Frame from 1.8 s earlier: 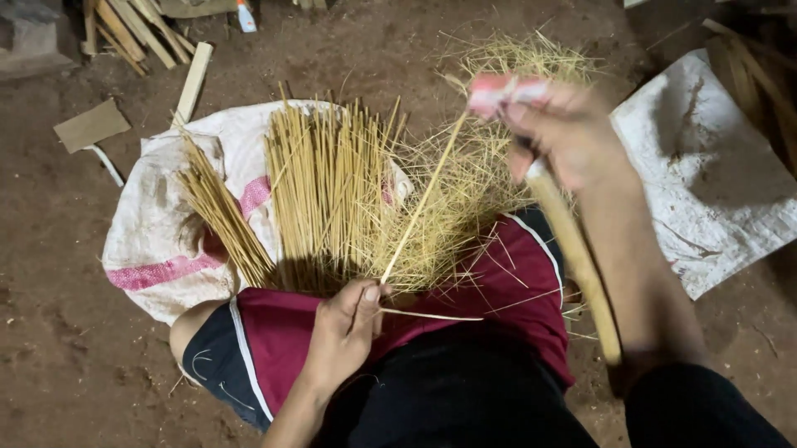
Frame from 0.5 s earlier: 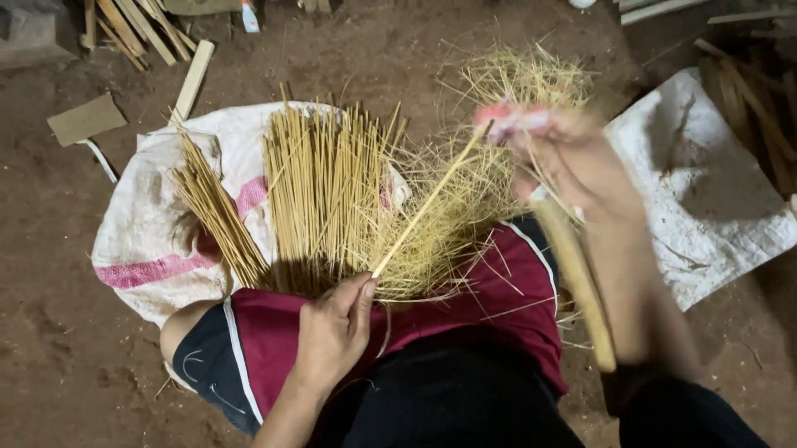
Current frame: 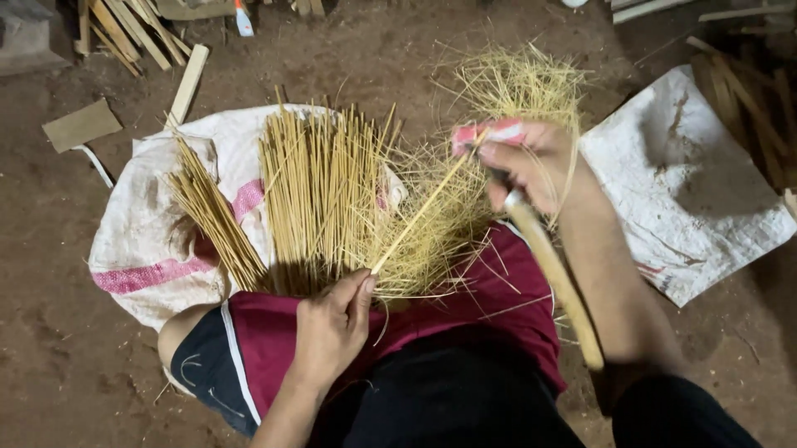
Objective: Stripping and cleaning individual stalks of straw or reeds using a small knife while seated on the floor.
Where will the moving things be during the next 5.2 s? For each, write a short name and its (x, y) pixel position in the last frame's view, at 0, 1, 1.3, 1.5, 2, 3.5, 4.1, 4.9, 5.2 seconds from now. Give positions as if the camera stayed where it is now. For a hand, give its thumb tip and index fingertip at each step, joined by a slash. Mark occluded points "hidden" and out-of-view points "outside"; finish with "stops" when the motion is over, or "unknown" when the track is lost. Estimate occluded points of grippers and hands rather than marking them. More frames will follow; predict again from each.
knife with long wooden handle: (545, 258) (530, 255) (492, 300) (540, 259) (521, 278) (517, 271) (496, 286) (520, 268) (525, 270)
thin bamboo stalk: (427, 207) (433, 189) (450, 179) (439, 199) (443, 196) (435, 185) (433, 185) (426, 190) (418, 189)
left hand: (371, 282)/(372, 271) (373, 262)/(371, 243) (397, 251)/(394, 245) (376, 270)/(376, 263) (376, 264)/(376, 258) (360, 262)/(359, 261) (362, 253)/(361, 254) (355, 261)/(352, 263) (347, 257)/(347, 257)
right hand: (478, 157)/(461, 144) (482, 157)/(459, 151) (428, 225)/(406, 218) (488, 157)/(466, 146) (459, 195)/(440, 184) (465, 177)/(440, 166) (442, 197)/(418, 184) (463, 175)/(436, 164) (475, 159)/(453, 146)

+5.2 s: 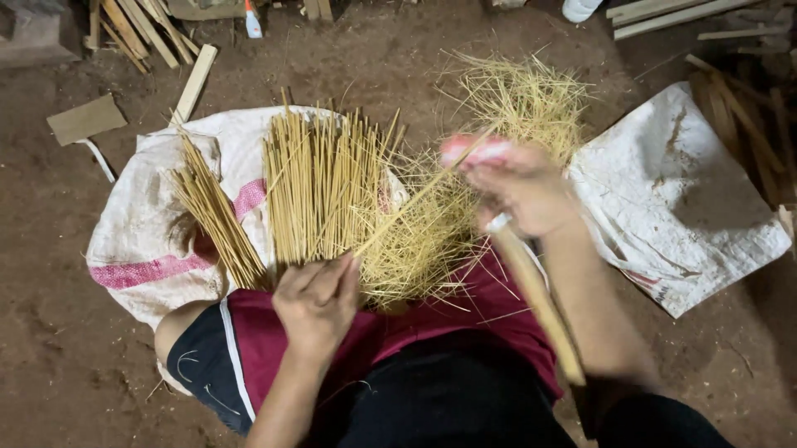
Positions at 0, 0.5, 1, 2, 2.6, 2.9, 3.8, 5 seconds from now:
knife with long wooden handle: (527, 276) (546, 252) (493, 285) (567, 238) (583, 234) (492, 292) (535, 255) (579, 222)
thin bamboo stalk: (422, 193) (419, 203) (354, 228) (411, 201) (401, 201) (452, 177) (422, 199) (352, 217)
left hand: (350, 258)/(349, 258) (337, 271)/(336, 269) (400, 209)/(402, 207) (335, 279)/(335, 276) (329, 283)/(326, 285) (368, 260)/(371, 256) (332, 272)/(335, 273) (295, 297)/(297, 294)
right hand: (481, 165)/(459, 151) (513, 138)/(495, 123) (438, 194)/(418, 186) (530, 118)/(514, 98) (552, 116)/(537, 93) (426, 214)/(405, 205) (480, 161)/(462, 149) (556, 94)/(545, 77)

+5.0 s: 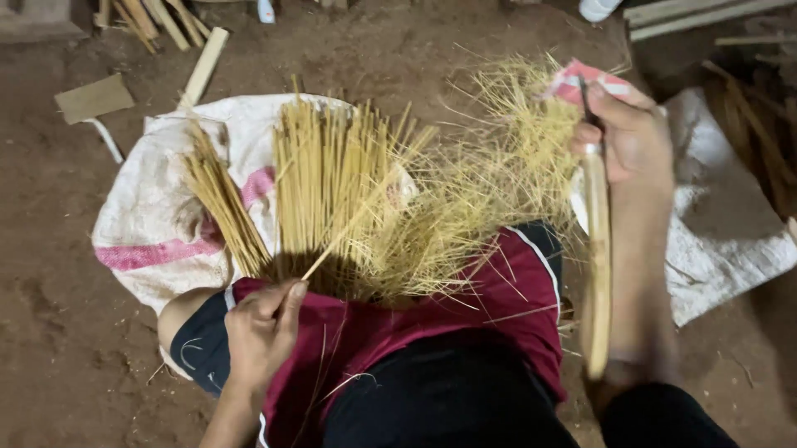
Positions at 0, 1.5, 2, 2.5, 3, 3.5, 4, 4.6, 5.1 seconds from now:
knife with long wooden handle: (598, 227) (331, 234) (423, 228) (485, 245) (528, 263) (513, 267) (526, 266) (535, 264) (529, 268)
thin bamboo stalk: hidden hidden hidden hidden (382, 155) (388, 146) (402, 134) (376, 159) (354, 180)
tangled clump of yellow shavings: (438, 234) (438, 234) (438, 234) (438, 234) (435, 199) (442, 194) (467, 178) (472, 147) (466, 151)
left hand: (305, 283)/(306, 280) (293, 217)/(292, 217) (308, 220)/(309, 221) (349, 234)/(349, 238) (374, 183)/(370, 189) (395, 201)/(392, 207) (428, 178)/(425, 186) (354, 208)/(350, 219) (387, 203)/(380, 205)
right hand: (586, 94)/(575, 75) (260, 167)/(265, 176) (358, 154)/(360, 162) (444, 155)/(442, 162) (500, 158)/(502, 165) (481, 172)/(478, 176) (500, 166)/(497, 171) (515, 166)/(513, 173) (507, 170)/(506, 177)

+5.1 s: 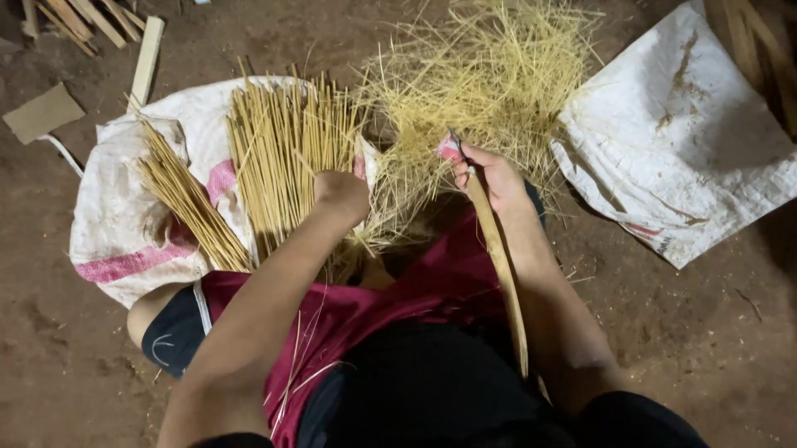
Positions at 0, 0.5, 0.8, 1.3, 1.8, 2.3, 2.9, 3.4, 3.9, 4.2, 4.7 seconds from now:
knife with long wooden handle: (496, 249) (500, 250) (503, 252) (497, 227) (514, 213) (508, 216) (501, 227) (438, 279) (438, 306) (496, 259) (461, 305)
thin bamboo stalk: (311, 172) hidden hidden hidden hidden hidden (414, 151) (382, 176) (394, 181) (370, 213) (373, 188)
tangled clump of yellow shavings: (430, 122) (433, 126) (444, 84) (456, 74) (502, 22) (468, 57) (493, 66) stops
left hand: (349, 192)/(344, 194) (355, 165)/(356, 172) (384, 134)/(383, 137) (418, 164)/(410, 169) (451, 108)/(447, 109) (437, 149)/(438, 152) (411, 188)/(407, 193) (348, 249)/(351, 238) (334, 266)/(336, 256) (304, 294)/(304, 285) (331, 265)/(335, 253)
right hand: (461, 145)/(462, 151) (469, 146)/(468, 153) (471, 146)/(471, 152) (483, 125)/(480, 130) (505, 103)/(504, 104) (501, 114)/(496, 114) (469, 127)/(468, 136) (376, 199)/(378, 194) (380, 225)/(369, 208) (449, 133)/(434, 115) (393, 227)/(374, 210)

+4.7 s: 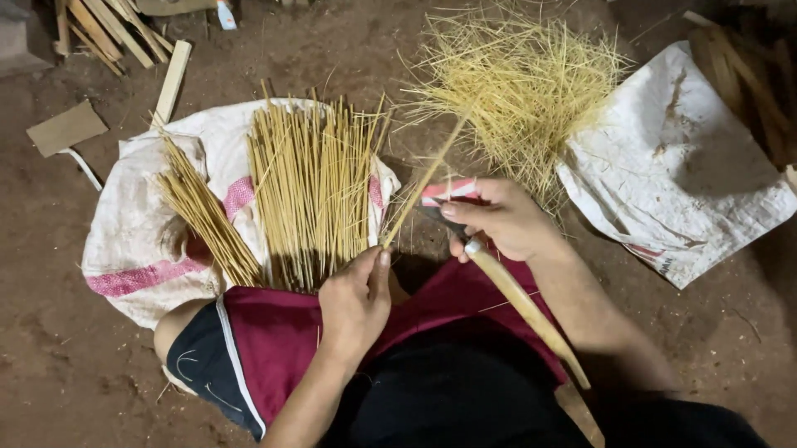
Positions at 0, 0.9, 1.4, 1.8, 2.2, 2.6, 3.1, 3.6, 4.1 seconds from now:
knife with long wooden handle: (512, 291) (508, 301) (592, 230) (547, 252) (563, 250) (520, 305) (569, 243) (541, 268) (580, 237)
thin bamboo stalk: (423, 185) (470, 174) (422, 195) (452, 189) (453, 203) (472, 189) (465, 194) (470, 180) (446, 204)
left hand: (383, 258)/(385, 247) (409, 269)/(419, 270) (377, 283)/(385, 274) (399, 266)/(413, 264) (391, 282)/(400, 279) (406, 281)/(420, 283) (401, 285)/(413, 276) (405, 275)/(417, 269) (386, 293)/(401, 292)
right hand: (445, 220)/(424, 205) (446, 232)/(424, 219) (551, 110)/(535, 97) (482, 173)/(463, 153) (505, 157)/(484, 147) (455, 237)/(430, 222) (516, 153)/(492, 133) (476, 197)/(460, 191) (532, 130)/(512, 114)

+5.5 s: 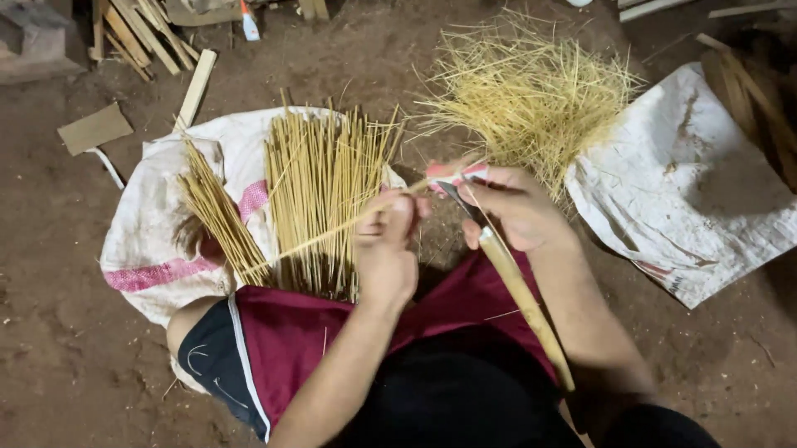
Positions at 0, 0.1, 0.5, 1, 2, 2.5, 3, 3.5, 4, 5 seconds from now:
knife with long wooden handle: (514, 281) (517, 276) (540, 262) (593, 239) (562, 257) (522, 273) (496, 288) (561, 250) (554, 261) (564, 257)
thin bamboo stalk: (361, 219) (381, 232) (459, 183) (429, 195) (449, 193) (470, 176) (473, 171) (415, 189) (449, 186) (454, 187)
left hand: (397, 198)/(408, 192) (436, 209)/(451, 208) (409, 242)/(412, 240) (370, 257)/(372, 254) (364, 262)/(366, 257) (379, 248)/(379, 245) (381, 242)/(381, 239) (345, 253)/(342, 253) (352, 255)/(354, 250) (378, 235)/(376, 230)
right hand: (466, 186)/(449, 174) (469, 176)/(456, 168) (496, 168)/(474, 150) (557, 118)/(548, 106) (519, 159)/(499, 143) (469, 194)/(449, 180) (445, 200)/(425, 184) (536, 141)/(526, 130) (507, 158)/(487, 142) (524, 149)/(509, 137)

